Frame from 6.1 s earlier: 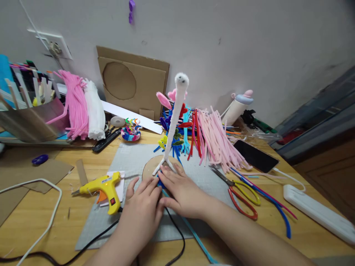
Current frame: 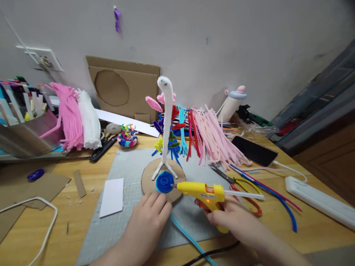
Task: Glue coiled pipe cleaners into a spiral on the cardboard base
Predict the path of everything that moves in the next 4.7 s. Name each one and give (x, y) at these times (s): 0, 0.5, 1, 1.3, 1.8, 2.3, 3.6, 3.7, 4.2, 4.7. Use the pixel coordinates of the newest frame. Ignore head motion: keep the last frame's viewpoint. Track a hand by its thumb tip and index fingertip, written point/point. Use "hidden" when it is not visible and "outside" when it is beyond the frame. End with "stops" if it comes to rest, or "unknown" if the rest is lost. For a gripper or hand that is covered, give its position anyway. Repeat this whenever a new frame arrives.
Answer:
yellow hot glue gun: (207, 195) (189, 194) (181, 193) (182, 197) (196, 234) (190, 226) (183, 228) (183, 227) (185, 209) (182, 208)
small white card: (112, 197) (112, 197) (112, 197) (112, 197) (112, 197) (115, 196) (96, 173) (92, 174) (134, 216) (142, 208)
light blue pipe cleaner: (180, 228) (172, 222) (169, 220) (169, 222) (164, 203) stops
left hand: (163, 208)/(167, 211) (159, 212)/(164, 203) (159, 211)/(163, 203) (157, 212)/(163, 203) (135, 201)/(138, 196) (117, 205)/(111, 189) (98, 176)/(100, 183) (94, 177)/(97, 178) (127, 214)/(125, 186) (134, 211)/(136, 196)
right hand: (209, 215)/(196, 205) (188, 203)/(181, 203) (176, 198)/(169, 192) (177, 202)/(176, 203) (192, 233)/(189, 226) (180, 236)/(181, 236) (178, 242)/(183, 244) (179, 241)/(182, 242) (185, 210)/(179, 230) (180, 206)/(176, 230)

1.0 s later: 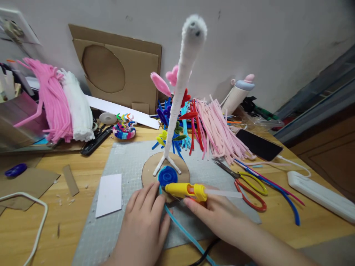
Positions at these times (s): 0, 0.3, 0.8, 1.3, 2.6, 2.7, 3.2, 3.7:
yellow hot glue gun: (189, 191) (188, 195) (204, 234) (202, 230) (193, 232) (193, 231) (196, 211) (191, 209)
small white card: (109, 194) (109, 194) (109, 194) (112, 193) (88, 170) (83, 171) (136, 222) (146, 211)
light blue pipe cleaner: (176, 221) (176, 224) (169, 202) stops
left hand: (162, 211)/(167, 201) (161, 211)/(167, 201) (136, 200)/(138, 194) (115, 204)/(107, 186) (91, 173)/(94, 180) (86, 174)/(91, 174) (128, 220)/(123, 185) (136, 215)/(137, 196)
right hand: (184, 197)/(174, 190) (184, 201)/(182, 202) (200, 234)/(196, 225) (192, 243)/(192, 243) (189, 248)/(194, 250) (190, 248)/(192, 248) (197, 213)/(189, 235) (189, 207)/(184, 233)

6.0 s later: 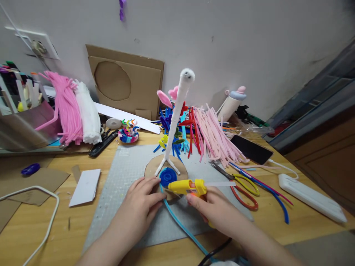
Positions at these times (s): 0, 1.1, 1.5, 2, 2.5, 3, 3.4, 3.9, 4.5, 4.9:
yellow hot glue gun: hidden (191, 190) (196, 188) (199, 182) (196, 173) (188, 166) (183, 164) (181, 165) (177, 171) (177, 179)
left hand: (159, 201)/(168, 198) (159, 203)/(169, 197) (159, 203)/(168, 197) (159, 203)/(169, 195) (160, 202)/(171, 194) (163, 206)/(172, 203) (164, 209)/(173, 205) (164, 208)/(172, 204) (169, 212)/(174, 207) (170, 214)/(175, 208)

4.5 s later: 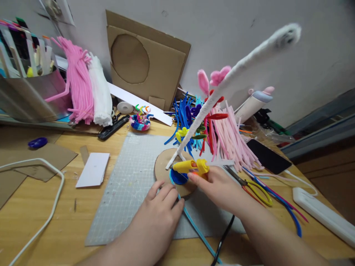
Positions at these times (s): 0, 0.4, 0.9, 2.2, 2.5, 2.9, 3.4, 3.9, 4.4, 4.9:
yellow hot glue gun: (192, 167) (192, 176) (188, 176) (122, 180) stops
light blue pipe cleaner: (190, 219) (190, 219) (190, 219) (195, 218) (200, 215) (205, 212) (218, 191) (213, 163) (190, 159) (187, 155)
left hand: (180, 208)/(185, 204) (182, 210)/(187, 206) (176, 216)/(184, 208) (116, 200)/(111, 193) (164, 210)/(169, 193) (180, 205)/(190, 193) (181, 205)/(188, 189) (189, 205)/(189, 185) (191, 206)/(190, 186) (194, 209)/(190, 184)
right hand: (188, 173)/(185, 178) (188, 182)/(186, 188) (185, 188)/(193, 195) (205, 236)/(195, 211) (214, 227)/(202, 213) (228, 229)/(217, 225) (243, 194)/(239, 195) (219, 164)/(221, 168) (192, 157)/(195, 160) (187, 152)/(193, 154)

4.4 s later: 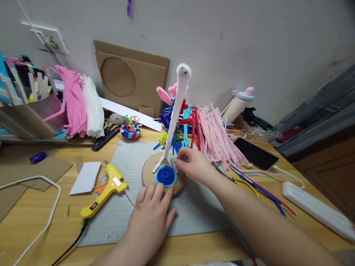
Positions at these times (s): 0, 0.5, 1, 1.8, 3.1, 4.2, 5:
light blue pipe cleaner: (173, 162) (171, 158) (173, 158) (189, 167) (172, 169) (194, 179) (188, 213)
left hand: (174, 206)/(174, 187) (177, 209)/(174, 186) (178, 209)/(176, 185) (177, 208)/(176, 185) (175, 207)/(174, 188) (182, 194)/(176, 174) (163, 190)/(173, 185)
right hand: (174, 160)/(178, 163) (171, 156)/(176, 157) (173, 154)/(180, 155) (176, 158)/(176, 160) (174, 165)/(169, 165) (177, 162)/(169, 162) (182, 161)/(175, 157)

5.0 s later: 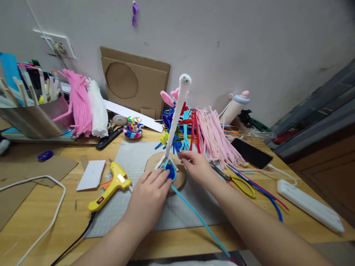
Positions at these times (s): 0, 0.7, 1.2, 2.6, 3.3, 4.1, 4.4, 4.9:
light blue pipe cleaner: (189, 205) (176, 205) (173, 204) (174, 207) (175, 208) stops
left hand: (165, 185)/(174, 181) (155, 183)/(161, 178) (154, 185)/(160, 182) (162, 190)/(165, 188) (142, 187)/(150, 192) (150, 179)/(162, 169) (151, 178)/(163, 169) (163, 180)/(164, 170)
right hand: (183, 159)/(175, 156) (172, 178)/(165, 167) (170, 173)/(162, 165) (166, 182)/(158, 177) (167, 182)/(158, 177) (167, 183)/(158, 177) (188, 163)/(177, 158) (176, 175)/(169, 163)

